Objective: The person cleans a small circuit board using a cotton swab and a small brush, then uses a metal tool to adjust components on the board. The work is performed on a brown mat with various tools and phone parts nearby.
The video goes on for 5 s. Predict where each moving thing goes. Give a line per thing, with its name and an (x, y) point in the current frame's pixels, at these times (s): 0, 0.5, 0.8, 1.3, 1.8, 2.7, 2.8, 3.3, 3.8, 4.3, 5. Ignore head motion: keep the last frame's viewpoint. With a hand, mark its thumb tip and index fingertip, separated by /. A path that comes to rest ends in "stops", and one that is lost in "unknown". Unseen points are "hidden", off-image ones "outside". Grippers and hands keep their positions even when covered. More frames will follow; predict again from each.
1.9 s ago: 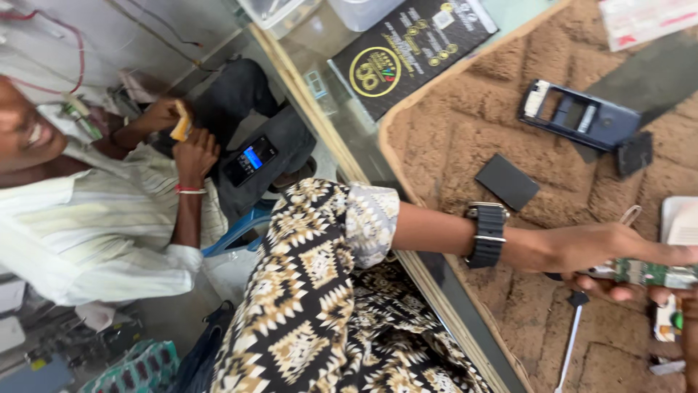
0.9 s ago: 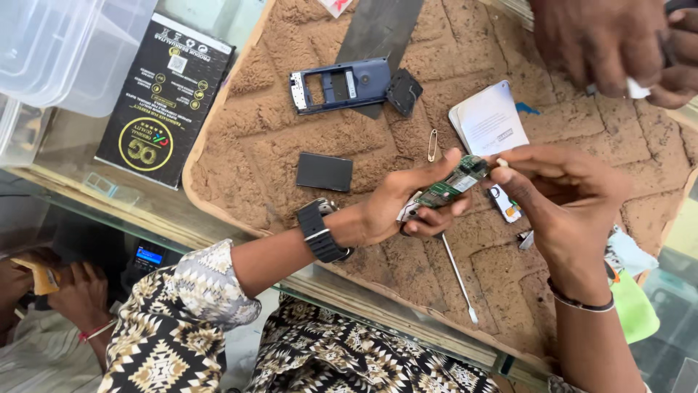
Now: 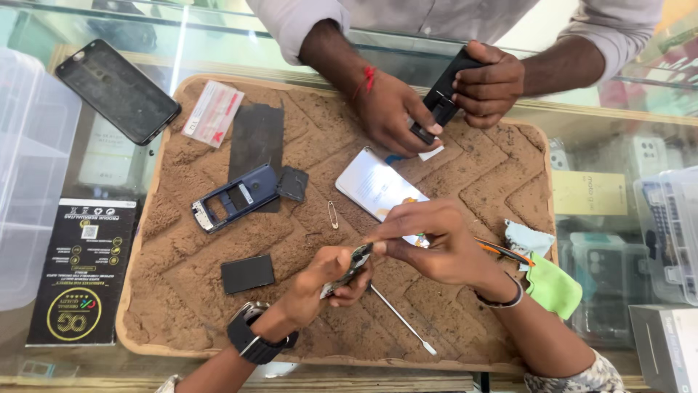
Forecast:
small green circuit board: (351, 265) (343, 257) (342, 261) (348, 269) (355, 284) (353, 281) (352, 278) (347, 260) (364, 253) (365, 257) (355, 255)
left hand: (343, 252)/(361, 286) (326, 239)/(350, 281) (327, 237)/(356, 273) (337, 242)/(359, 283) (343, 253)/(366, 300) (345, 259)/(366, 297) (338, 250)/(369, 277) (336, 245)/(358, 279) (349, 265)/(372, 269) (355, 265)/(371, 273) (371, 277)/(367, 265)
right hand: (378, 251)/(370, 242) (378, 241)/(374, 227) (378, 253)/(355, 235) (381, 256)/(367, 241) (382, 269)/(377, 260) (383, 275)/(369, 266) (377, 267)/(364, 259) (378, 236)/(376, 217) (378, 260)/(374, 247) (383, 253)/(373, 242) (395, 258)/(378, 245)

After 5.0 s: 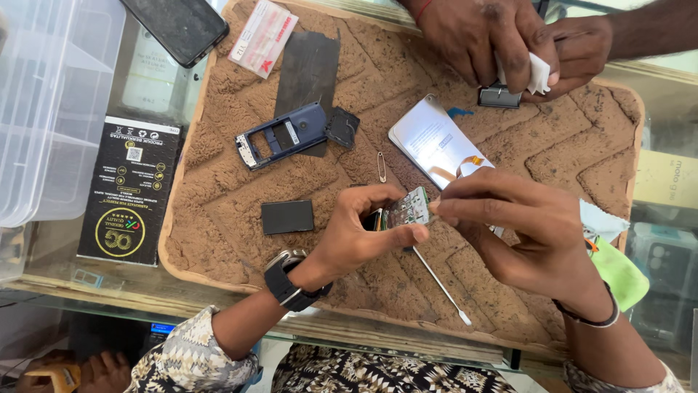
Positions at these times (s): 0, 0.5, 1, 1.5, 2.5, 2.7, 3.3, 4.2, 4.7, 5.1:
small green circuit board: (405, 211) (407, 217) (406, 221) (402, 215) (398, 212) (396, 212) (402, 213) (421, 223) (408, 242) (406, 249)
small white cotton swab tip: hidden hidden hidden hidden hidden hidden hidden (457, 202) (441, 228) (435, 249)
left hand: (422, 238)/(414, 223) (427, 246)/(412, 226) (420, 251)/(417, 228) (411, 234)/(417, 224) (406, 231)/(412, 220) (411, 233)/(412, 222) (419, 237)/(416, 218) (406, 232)/(412, 248) (395, 259)/(412, 256) (395, 270)/(413, 261)
right hand: (455, 222)/(441, 206) (458, 223)/(449, 209) (455, 222)/(443, 209) (446, 211)/(438, 201) (432, 209)/(433, 200) (438, 203)/(430, 197) (439, 208)/(435, 199) (468, 199)/(452, 199) (450, 236)/(455, 218) (445, 255)/(448, 238)

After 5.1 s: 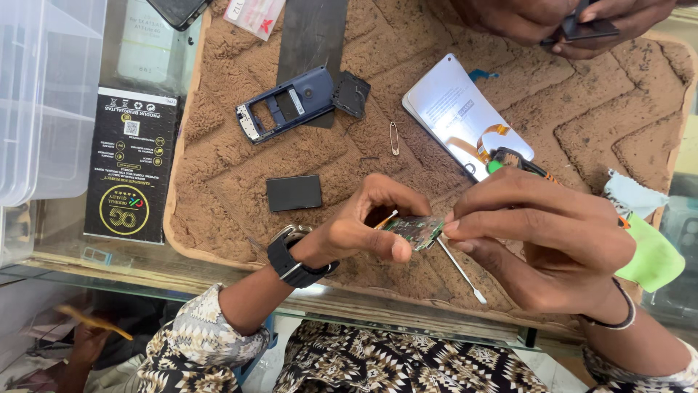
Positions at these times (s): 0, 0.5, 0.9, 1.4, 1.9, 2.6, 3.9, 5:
small green circuit board: (413, 229) (416, 219) (428, 206) (429, 198) (409, 209) (415, 195) (405, 193) (396, 190)
small white cotton swab tip: (445, 233) (446, 213) (448, 199) (442, 192) (436, 186) (439, 173) (451, 161) (457, 167)
left hand: (401, 254)/(421, 241) (406, 238)/(423, 238) (404, 215)/(423, 233) (412, 208)/(421, 229) (402, 187)/(425, 235) (398, 178)/(427, 218) (393, 162)/(435, 211) (385, 154)/(442, 183)
right hand: (456, 239)/(459, 221) (452, 223)/(453, 208) (452, 203)/(463, 179) (456, 191)/(453, 178) (458, 183)/(443, 172) (451, 170)/(445, 153) (463, 163)/(456, 151) (470, 170)/(465, 164)

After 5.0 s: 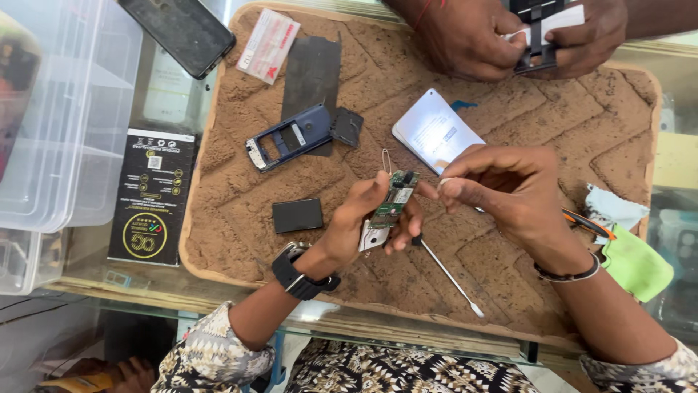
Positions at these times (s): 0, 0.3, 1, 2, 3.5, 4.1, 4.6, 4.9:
small green circuit board: (390, 205) (388, 204) (379, 200) (374, 178) (367, 192) (363, 183) stops
small white cotton swab tip: (443, 183) (446, 178) (441, 178) (413, 193) (423, 207) (400, 221) (399, 223) hidden
left hand: (378, 173)/(432, 199) (373, 169)/(429, 197) (377, 181)/(423, 180) (412, 199)/(402, 173) (351, 153)/(394, 179) (331, 146)/(390, 162) (336, 149)/(391, 153) (323, 143)/(396, 148)
right hand: (453, 185)/(450, 181) (454, 182)/(445, 168) (446, 186)/(443, 170) (428, 201)/(424, 186) (436, 212)/(428, 202) (411, 229)/(404, 220) (404, 211)/(397, 197) (394, 219)/(388, 203)

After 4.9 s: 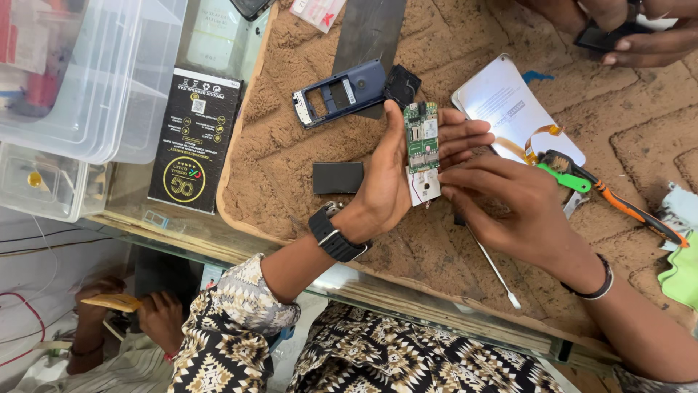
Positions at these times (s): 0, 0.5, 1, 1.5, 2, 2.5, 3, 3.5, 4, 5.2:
small green circuit board: (422, 147) (431, 153) (431, 159) (444, 160) (438, 165) (436, 169) (442, 161) (441, 160) (437, 157) (413, 150)
left hand: (385, 102)/(464, 118) (396, 116)/(477, 127) (404, 131)/(481, 140) (426, 141)/(488, 141) (426, 139)/(472, 129) (424, 140)/(465, 141) (417, 127)/(476, 134) (409, 122)/(478, 132) (405, 117)/(475, 134) (383, 109)/(447, 124)
right hand: (448, 194)/(446, 177) (446, 192)/(443, 177) (447, 192)/(444, 180) (451, 192)/(449, 177) (452, 193)/(452, 179) (451, 193)/(451, 184) (447, 204)/(456, 189) (449, 205)/(453, 192) (457, 211)/(458, 204) (465, 196)/(460, 187)

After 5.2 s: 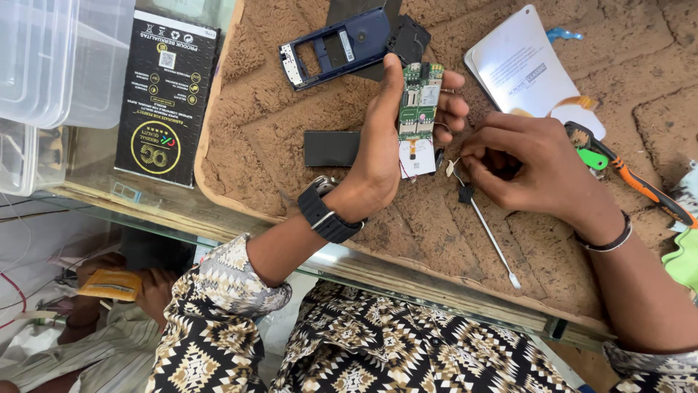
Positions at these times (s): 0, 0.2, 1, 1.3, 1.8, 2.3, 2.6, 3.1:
small green circuit board: (419, 114) (420, 113) (420, 112) (437, 110) (456, 108) (464, 110) (463, 115) (462, 116)
left hand: (385, 63)/(459, 83) (388, 61)/(461, 84) (390, 62)/(460, 84) (391, 67)/(473, 83) (410, 91)/(481, 75) (426, 95)/(486, 76) (430, 93)/(490, 78) (432, 91)/(486, 66)
right hand: (473, 167)/(469, 156) (474, 167)/(469, 156) (476, 150)/(474, 140) (456, 168)/(458, 161) (486, 150)/(471, 155) (504, 144)/(482, 160) (508, 143)/(478, 161) (483, 142)/(474, 153)

